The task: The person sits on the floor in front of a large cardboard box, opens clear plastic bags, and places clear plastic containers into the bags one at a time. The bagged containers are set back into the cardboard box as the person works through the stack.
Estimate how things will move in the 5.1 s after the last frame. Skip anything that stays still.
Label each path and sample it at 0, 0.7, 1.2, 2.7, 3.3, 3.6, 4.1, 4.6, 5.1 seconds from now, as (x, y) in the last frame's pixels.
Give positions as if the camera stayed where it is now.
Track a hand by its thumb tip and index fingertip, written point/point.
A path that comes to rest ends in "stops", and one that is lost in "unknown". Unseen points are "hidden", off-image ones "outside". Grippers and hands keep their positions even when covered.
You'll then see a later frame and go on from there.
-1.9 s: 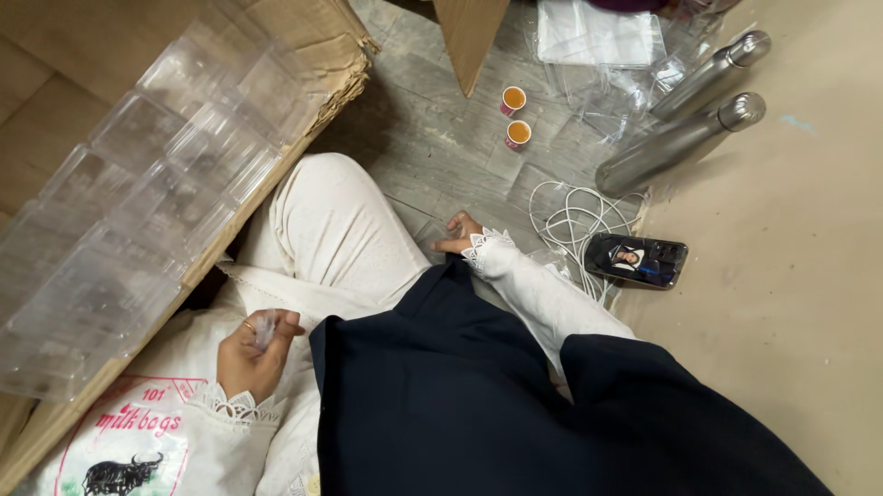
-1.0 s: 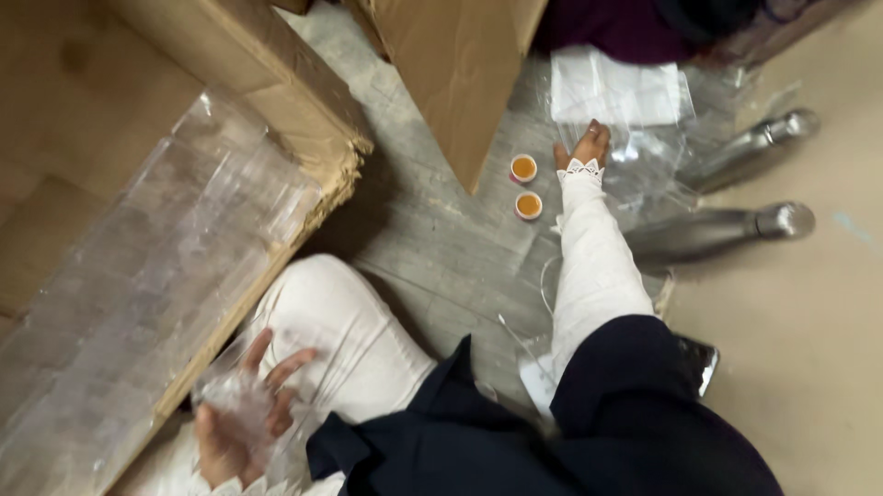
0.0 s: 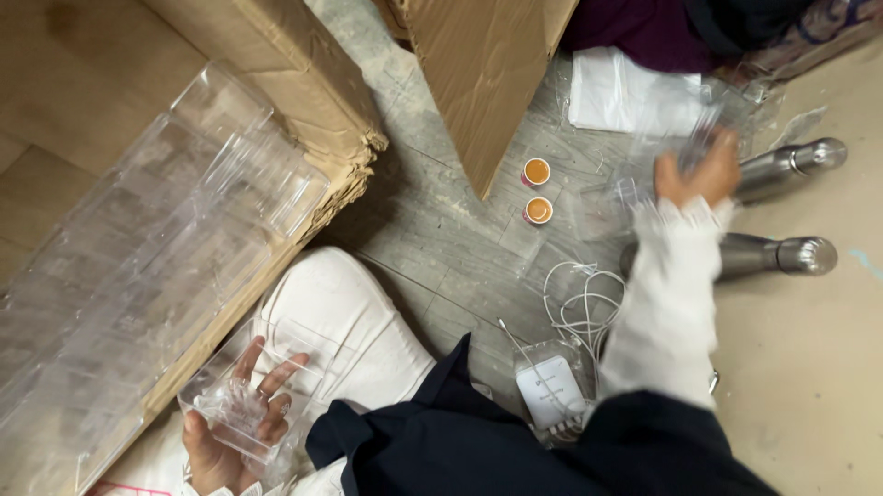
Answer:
clear plastic container: (252, 393) outside (228, 463) outside (70, 424) (97, 406) outside stops
clear plastic lid: (686, 131) (447, 274) (317, 433) outside hidden hidden hidden hidden hidden
thin clear plastic bag: (232, 411) outside outside outside outside (169, 477) outside outside outside
left hand: (186, 417)/(263, 342) outside/(211, 399) outside/(191, 412) outside/(193, 459) (71, 480)/(42, 461) (99, 444)/(43, 457) outside outside outside
right hand: (669, 155)/(699, 130) (457, 313)/(471, 253) (340, 481)/(292, 377) outside (108, 490)/(60, 443) (302, 353)/(300, 336) outside/(185, 491) (154, 476)/(158, 462) (42, 488)/(37, 476)

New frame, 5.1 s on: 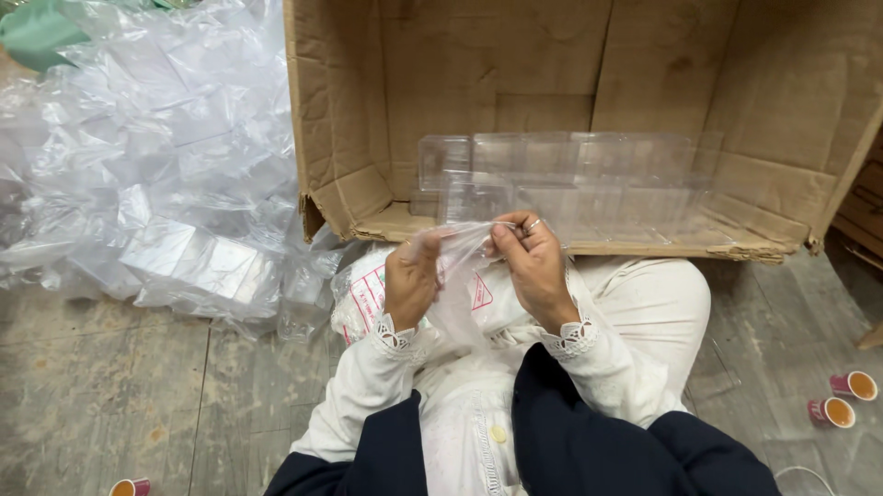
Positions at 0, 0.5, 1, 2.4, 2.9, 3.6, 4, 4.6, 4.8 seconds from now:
clear plastic container: (477, 207) (477, 207) (477, 207) (470, 221) (425, 319) (194, 58) hidden hidden hidden
thin clear plastic bag: (458, 276) (460, 284) (463, 284) (461, 230) (418, 325) (186, 65) (162, 62) hidden hidden
printed milk bags packet: (407, 296) (407, 296) (407, 296) (407, 296) (407, 296) (407, 309) (412, 311) (423, 302) (417, 312)
left hand: (437, 235)/(455, 232) (458, 256)/(463, 254) (461, 254)/(464, 270) (435, 207)/(437, 200) (385, 289)/(390, 284) (174, 80)/(190, 82) (213, 97)/(151, 89) (362, 301)/(362, 300) (327, 313)/(333, 308)
right hand: (500, 226)/(497, 219) (493, 243)/(490, 243) (499, 261)/(494, 253) (510, 192)/(513, 202) (448, 255)/(441, 256) (459, 280)/(457, 275) (495, 298)/(495, 292) (505, 282)/(511, 276) (507, 279)/(512, 275)

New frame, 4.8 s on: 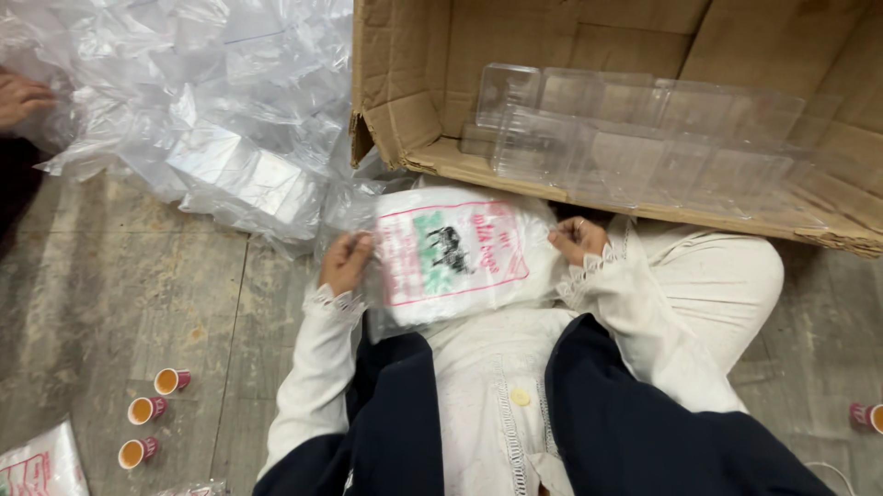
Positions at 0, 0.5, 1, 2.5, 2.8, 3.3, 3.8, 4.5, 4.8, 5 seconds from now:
printed milk bags packet: (455, 255) (456, 250) (461, 247) (464, 236) (438, 243) stops
thin clear plastic bag: hidden hidden hidden (513, 249) (517, 248) (509, 256) (511, 261) (511, 250) (525, 254) (444, 227)
left hand: (365, 243)/(370, 239) (471, 290)/(433, 222) (472, 294)/(431, 229) (509, 278)/(492, 237) (508, 270)/(508, 258) (509, 260)/(498, 258) (506, 264)/(499, 268) (534, 289)/(533, 281) (488, 264)/(494, 250) (405, 222)/(412, 213)
right hand: (550, 235)/(556, 232) (523, 251)/(530, 232) (527, 257)/(531, 249) (548, 232)/(538, 235) (537, 252)/(536, 251) (522, 255)/(520, 251) (526, 252)/(527, 252) (490, 267)/(489, 258) (503, 256)/(501, 257) (555, 231)/(550, 236)

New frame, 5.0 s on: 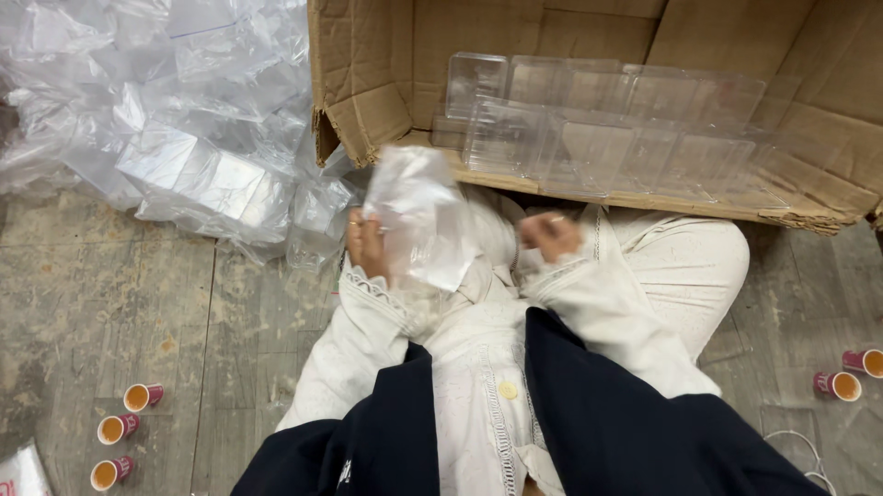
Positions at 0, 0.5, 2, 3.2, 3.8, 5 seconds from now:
thin clear plastic bag: (418, 220) (531, 243) (535, 216) (547, 204) (540, 214) (387, 118)
left hand: (378, 216)/(384, 207) (493, 261)/(500, 255) (535, 193)/(525, 203) (528, 130)/(534, 131) (530, 185)/(541, 183) (388, 154)/(398, 156)
right hand: (530, 219)/(525, 224) (615, 257)/(642, 177) (572, 188)/(564, 198) (615, 149)/(608, 165) (621, 153)/(594, 167) (492, 189)/(525, 95)

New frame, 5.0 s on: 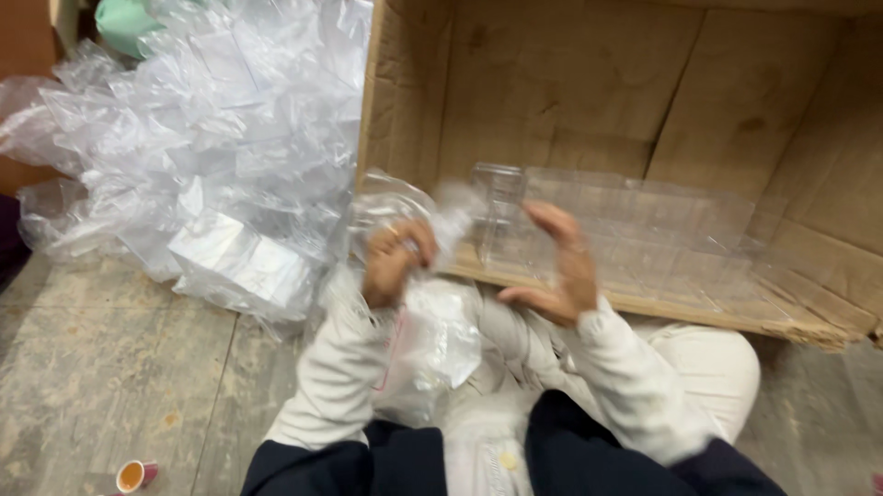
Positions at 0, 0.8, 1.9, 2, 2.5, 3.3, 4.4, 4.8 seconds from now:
thin clear plastic bag: (414, 227) (566, 320) (587, 360) (590, 371) (732, 416) (549, 212) (515, 339) (280, 226)
clear plastic container: (513, 241) (513, 241) (513, 241) (513, 241) (513, 241) (516, 241) (519, 360) (279, 220)
left hand: (413, 258)/(422, 260) (553, 296)/(553, 280) (537, 331)/(538, 351) (546, 350)/(550, 361) (607, 316)/(619, 300) (482, 201)/(485, 207) (489, 340)/(506, 331) (277, 224)/(260, 228)
right hand: (506, 295)/(539, 217) (562, 323)/(570, 289) (601, 326)/(596, 343) (617, 332)/(610, 348) (745, 364)/(741, 357) (549, 237)/(548, 230) (486, 257)/(481, 253) (456, 282)/(459, 272)

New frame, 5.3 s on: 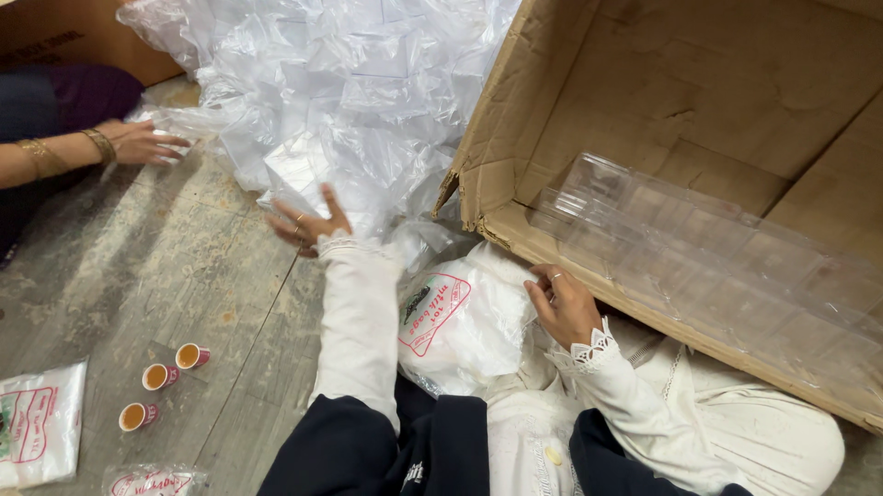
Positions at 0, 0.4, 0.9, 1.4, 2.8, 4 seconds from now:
thin clear plastic bag: (352, 186) (365, 180) (370, 215) stops
clear plastic container: (352, 182) (365, 176) (364, 202) (364, 202) hidden hidden
stack of flat plastic bags: hidden hidden (504, 332) (496, 329) (763, 467) (594, 270)
left hand: (326, 184)/(273, 202) (371, 198)/(341, 179) (504, 346)/(494, 332) (486, 303)/(481, 312) (491, 368)/(471, 285) (583, 184)/(596, 185)
right hand: (529, 286)/(536, 270) (543, 293)/(554, 279) (523, 340)/(522, 333) (502, 331)/(516, 343) outside/(867, 486) (605, 356)/(594, 355)

